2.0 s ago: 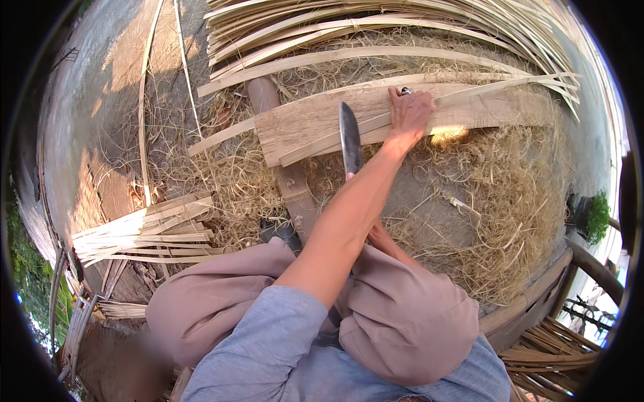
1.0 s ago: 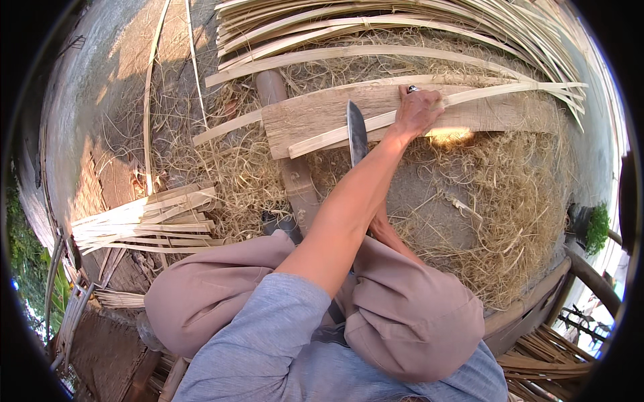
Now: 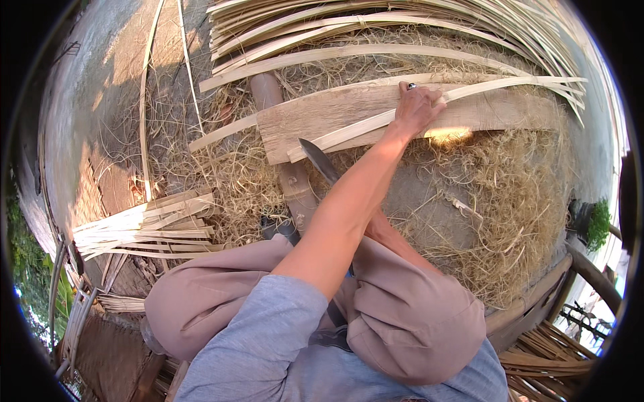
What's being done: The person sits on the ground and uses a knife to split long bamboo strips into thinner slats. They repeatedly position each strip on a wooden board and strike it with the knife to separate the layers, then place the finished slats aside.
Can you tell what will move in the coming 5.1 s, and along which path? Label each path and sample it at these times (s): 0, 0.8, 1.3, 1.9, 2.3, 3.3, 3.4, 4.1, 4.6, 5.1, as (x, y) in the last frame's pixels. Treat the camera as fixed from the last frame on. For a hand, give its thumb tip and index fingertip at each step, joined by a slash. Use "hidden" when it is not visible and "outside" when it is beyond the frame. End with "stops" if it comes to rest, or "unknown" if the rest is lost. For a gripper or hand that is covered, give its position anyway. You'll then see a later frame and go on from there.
large knife with black handle: (324, 167) (350, 149) (397, 182) (453, 127) (352, 176) (458, 128) (402, 131) (468, 130) (479, 123) (421, 134)
long pale bamboo strip: (415, 108) (418, 106) (408, 78) (356, 152) (354, 145) (361, 142) (364, 142) (359, 143) (352, 144) (355, 137)
left hand: (446, 105)/(443, 95) (448, 105)/(444, 93) (404, 91)/(398, 79) (204, 235)/(203, 237) (308, 170)/(295, 183) (245, 207)/(243, 202) (275, 196)/(274, 179) (245, 209)/(246, 193) (252, 203)/(248, 178) (261, 192)/(262, 178)
right hand: (343, 196)/(343, 185) (344, 204)/(344, 190) (400, 210)/(404, 214) (446, 152)/(457, 158) (381, 183)/(395, 189) (454, 140)/(454, 159) (403, 160)/(411, 173) (463, 149)/(464, 166) (471, 132)/(474, 152) (421, 161)/(427, 175)

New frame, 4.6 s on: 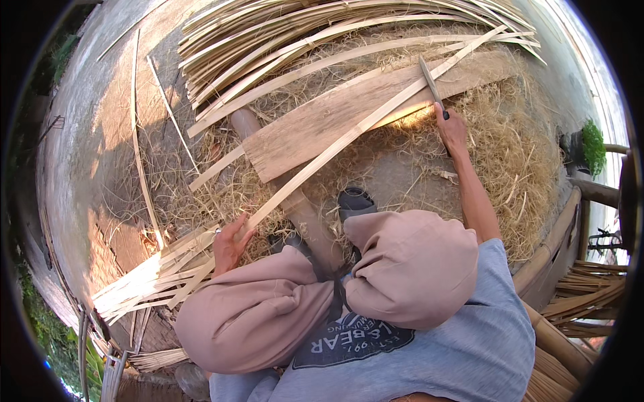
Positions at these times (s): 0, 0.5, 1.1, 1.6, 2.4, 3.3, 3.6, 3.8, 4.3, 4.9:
large knife with black handle: (436, 95) (387, 123) (375, 134) (456, 88) (344, 179) (359, 129) (359, 137) (359, 147) (410, 104) (379, 140)
left hand: (256, 230)/(248, 207) (261, 215)/(260, 204) (291, 193)/(282, 203) (240, 242)/(238, 241) (288, 194)/(289, 187) (282, 208)/(275, 215) (288, 193)/(277, 202) (286, 198)/(277, 205) (254, 235)/(245, 244) (232, 254)/(228, 273)
right hand: (432, 106)/(442, 124) (395, 147)/(406, 158) (378, 159)/(394, 167) (447, 95)/(454, 115) (372, 174)/(388, 179) (369, 148)/(384, 158) (370, 159)/(387, 162) (378, 158)/(395, 165) (411, 118)/(421, 136) (393, 154)/(406, 161)

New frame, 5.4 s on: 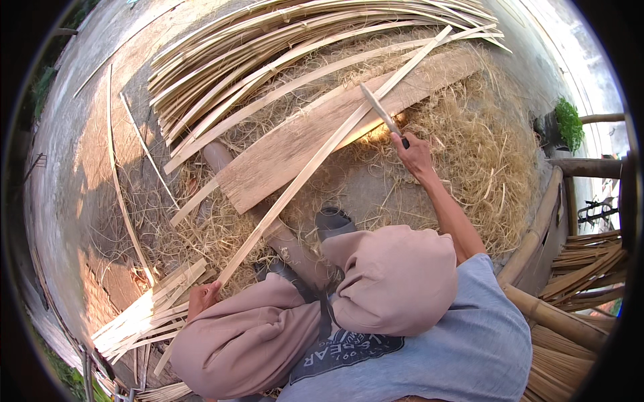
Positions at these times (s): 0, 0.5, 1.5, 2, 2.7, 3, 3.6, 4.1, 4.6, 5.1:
large knife with black handle: (386, 119) (383, 112) (347, 148) (417, 110) (334, 150) (403, 113) (350, 136) (374, 122) (375, 118) (373, 116)
long pale bamboo strip: (311, 167) (299, 175) (310, 168) (312, 166) (308, 171) (311, 169) (309, 170) (299, 171) (286, 183) (269, 203)
left hand: (219, 281)/(216, 300) (264, 224)/(258, 214) (264, 227)/(263, 221) (262, 226)/(263, 222) (264, 234)/(254, 225) (266, 229)/(256, 219) (242, 263)/(234, 253) (232, 249)/(227, 243) (249, 234)/(244, 252) (199, 297)/(202, 310)
right hand: (393, 136)/(406, 149) (386, 128)/(399, 141) (359, 166)/(373, 173) (405, 122)/(413, 141) (346, 167)/(363, 177) (397, 123)/(404, 141) (367, 150)/(382, 162) (376, 141)/(387, 154) (374, 140)/(388, 150) (378, 131)/(387, 144)

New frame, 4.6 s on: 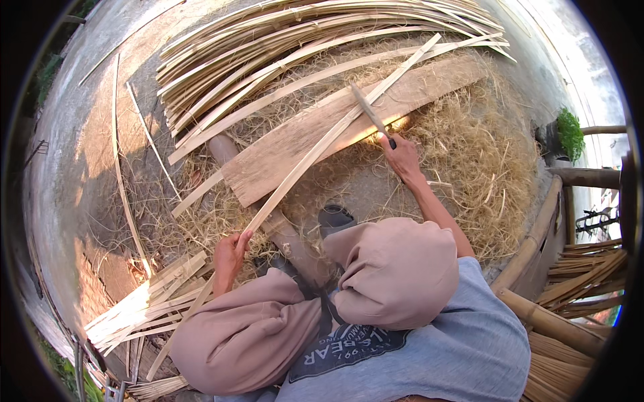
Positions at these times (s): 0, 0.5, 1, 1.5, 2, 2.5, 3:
large knife with black handle: (376, 120) (375, 118) (334, 157) (376, 118) (409, 111) (391, 116) (375, 126)
long pale bamboo strip: (288, 182) (269, 202) (272, 200) (264, 213) (262, 222) (260, 229) (263, 222)
left hand: (249, 232)/(244, 250) (197, 295)/(199, 308) (267, 210)/(262, 230) (235, 248)/(232, 265) (221, 268)/(218, 283) (217, 281)/(215, 296) (229, 261)/(225, 281)
right hand: (376, 141)/(389, 152) (379, 132)/(388, 145) (351, 167)/(369, 171) (382, 134)/(396, 145) (407, 119)/(413, 136) (399, 130)/(410, 143) (386, 140)/(402, 146)

